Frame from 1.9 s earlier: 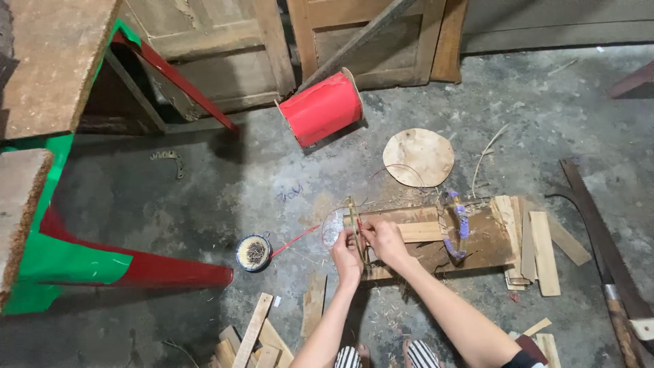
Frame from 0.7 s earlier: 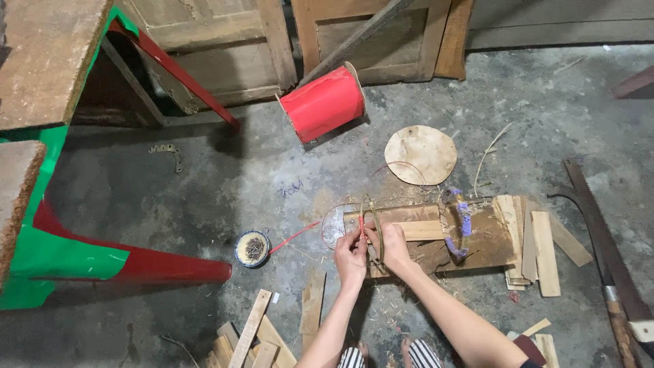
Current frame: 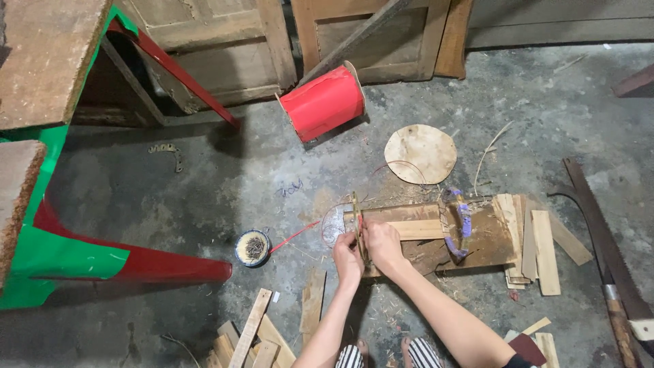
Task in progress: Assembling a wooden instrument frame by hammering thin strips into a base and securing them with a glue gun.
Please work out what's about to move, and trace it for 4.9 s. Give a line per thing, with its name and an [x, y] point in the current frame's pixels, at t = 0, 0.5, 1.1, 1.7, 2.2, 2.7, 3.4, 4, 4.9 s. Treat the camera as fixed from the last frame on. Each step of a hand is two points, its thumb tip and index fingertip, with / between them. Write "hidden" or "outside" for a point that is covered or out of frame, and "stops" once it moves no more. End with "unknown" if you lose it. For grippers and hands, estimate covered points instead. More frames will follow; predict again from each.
left hand: [356, 233]/[355, 229] [365, 234]/[359, 230] [362, 234]/[364, 228] [360, 234]/[360, 228] [363, 236]/[359, 223] [360, 236]/[360, 223] [363, 233]/[360, 226] [363, 231]/[359, 227] [369, 236]/[364, 227]
right hand: [365, 230]/[364, 233] [361, 226]/[364, 232] [366, 231]/[362, 233] [371, 231]/[371, 236] [371, 231]/[365, 227] [368, 233]/[364, 224] stops

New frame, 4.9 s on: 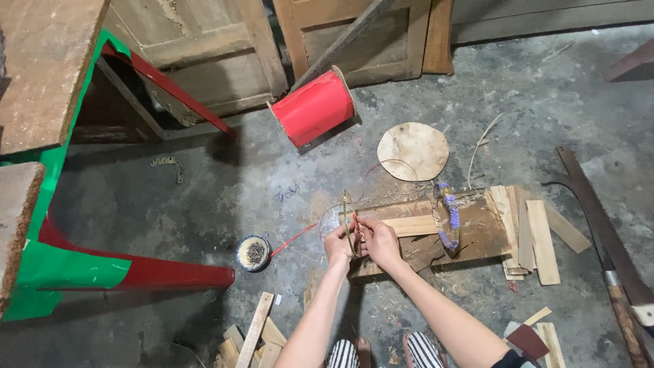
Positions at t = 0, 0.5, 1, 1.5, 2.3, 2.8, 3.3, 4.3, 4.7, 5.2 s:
claw hammer with wooden handle: [422, 259] [422, 259] [422, 259] [434, 298] [380, 288] [376, 284] [377, 282] [373, 278] [369, 277] [366, 278]
left hand: [365, 236]/[360, 228] [358, 235]/[355, 227] [356, 234]/[352, 228] [358, 233]/[353, 231] [352, 232]/[350, 228] [351, 234]/[354, 228] [358, 233]/[356, 230] stops
right hand: [362, 231]/[356, 222] [365, 232]/[356, 223] [424, 301]/[430, 280] [436, 315]/[445, 291] [384, 260]/[381, 261] [381, 259]/[380, 257] [382, 256]/[379, 254] [381, 252]/[380, 259] [381, 250]/[383, 258] [380, 254]/[377, 250]

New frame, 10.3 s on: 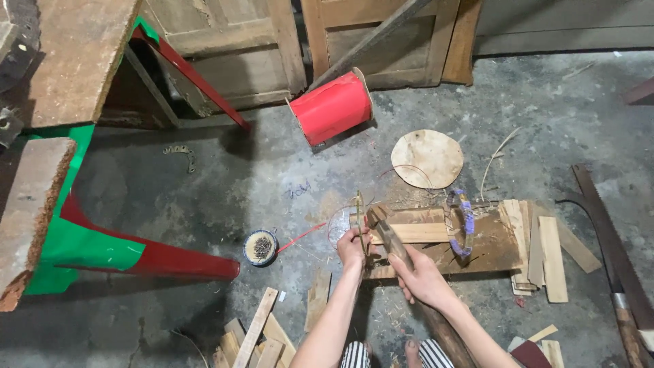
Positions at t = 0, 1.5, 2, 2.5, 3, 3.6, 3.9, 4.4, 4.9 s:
claw hammer with wooden handle: [416, 286] [450, 309] [442, 285] stops
right hand: [392, 261]/[390, 257] [443, 319]/[456, 297] [391, 243]/[390, 234] [374, 233]/[372, 232] stops

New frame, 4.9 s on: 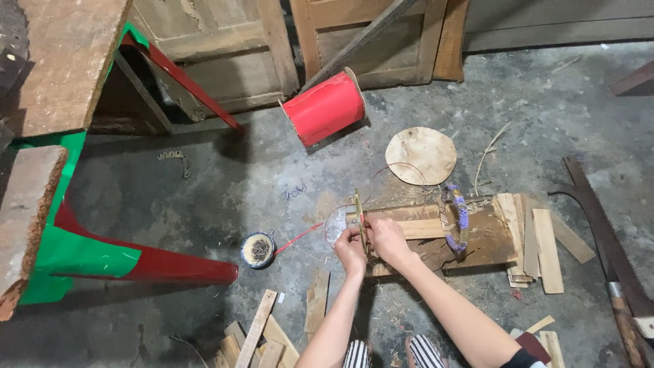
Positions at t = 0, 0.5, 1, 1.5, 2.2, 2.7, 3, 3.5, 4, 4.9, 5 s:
claw hammer with wooden handle: [436, 275] [436, 275] [445, 296] [428, 289] [413, 284] [415, 283] [414, 284] [416, 287] [443, 294] [438, 263] [438, 263]
right hand: [370, 230]/[368, 229] [428, 283]/[429, 271] [442, 312]/[450, 290] [404, 279]/[403, 264] [387, 259]/[388, 245] [386, 256]/[387, 243] [387, 258]/[388, 243] [392, 262]/[393, 244] [431, 293]/[437, 270] [397, 245]/[399, 238] [382, 235]/[380, 227]

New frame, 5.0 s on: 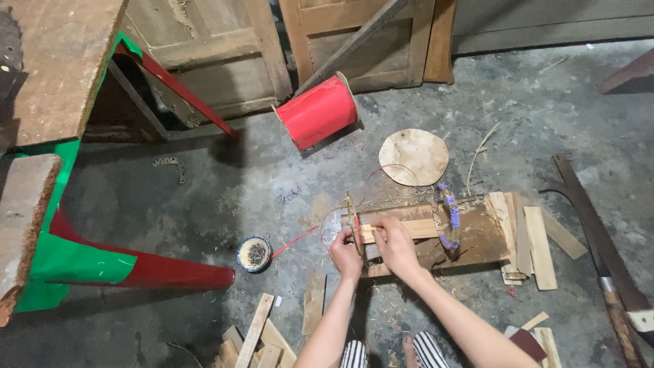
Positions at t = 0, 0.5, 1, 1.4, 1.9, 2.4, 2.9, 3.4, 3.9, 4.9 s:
right hand: [375, 235]/[373, 227] [364, 228]/[365, 227] [362, 230]/[363, 231] [363, 229]/[365, 230] [363, 229]/[364, 230] [362, 230]/[362, 234] [364, 233]/[362, 236] [366, 232]/[363, 237] [368, 233]/[367, 240] [364, 228]/[363, 223]

